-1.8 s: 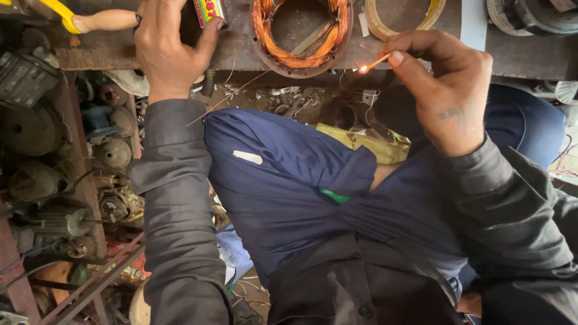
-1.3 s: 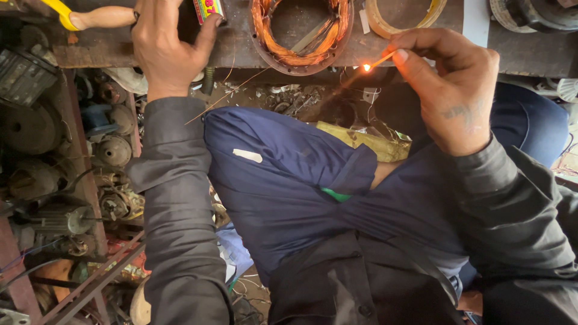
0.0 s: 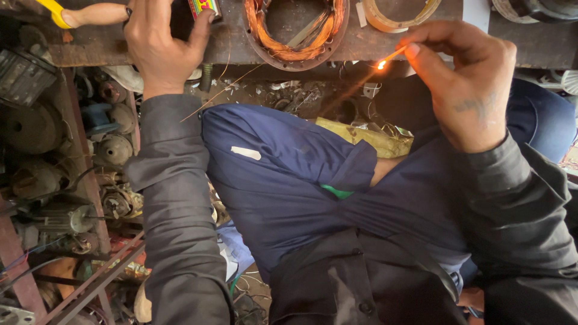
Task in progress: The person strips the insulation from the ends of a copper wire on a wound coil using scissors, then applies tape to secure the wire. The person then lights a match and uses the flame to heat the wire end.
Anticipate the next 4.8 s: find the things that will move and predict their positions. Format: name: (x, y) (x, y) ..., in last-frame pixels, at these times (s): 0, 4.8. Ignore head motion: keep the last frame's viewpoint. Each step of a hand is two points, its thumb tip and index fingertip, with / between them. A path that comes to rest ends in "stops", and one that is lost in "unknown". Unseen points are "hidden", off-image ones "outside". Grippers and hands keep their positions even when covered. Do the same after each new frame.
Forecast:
wooden matchstick: (394, 55) (223, 101)
right hand: (414, 46)/(412, 35) (238, 104)/(235, 92)

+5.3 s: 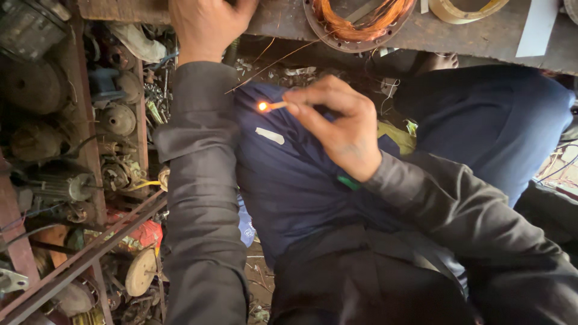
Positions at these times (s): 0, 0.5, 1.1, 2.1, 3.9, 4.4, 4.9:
wooden matchstick: (276, 106) (409, 241) hidden outside stops
thin copper wire end: (269, 66) (269, 66) (269, 66) hidden hidden hidden (283, 68)
right hand: (295, 108)/(293, 95) (448, 234)/(443, 231) outside (421, 56)/(429, 39) (371, 175)/(384, 169) (365, 137)/(373, 129) (348, 106)/(341, 90)

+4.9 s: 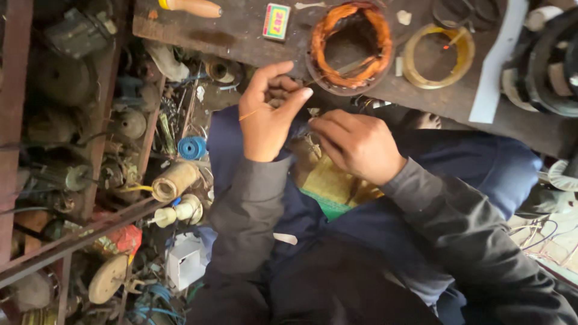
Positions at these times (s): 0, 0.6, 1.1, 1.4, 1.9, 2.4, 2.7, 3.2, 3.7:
thin copper wire end: (275, 102) (285, 109) (293, 115) (279, 113) (301, 110) (290, 111) (300, 120) (300, 119) (282, 113)
left hand: (305, 92)/(288, 67) (303, 108)/(294, 85) (266, 124)/(272, 95) (233, 123)/(236, 93) (289, 119)/(266, 87) (282, 117)/(267, 92) (289, 118)/(269, 88) (295, 117)/(278, 88) (297, 107)/(282, 87)
right hand: (321, 138)/(315, 124) (313, 107)/(304, 88) (312, 97)/(308, 86) stops

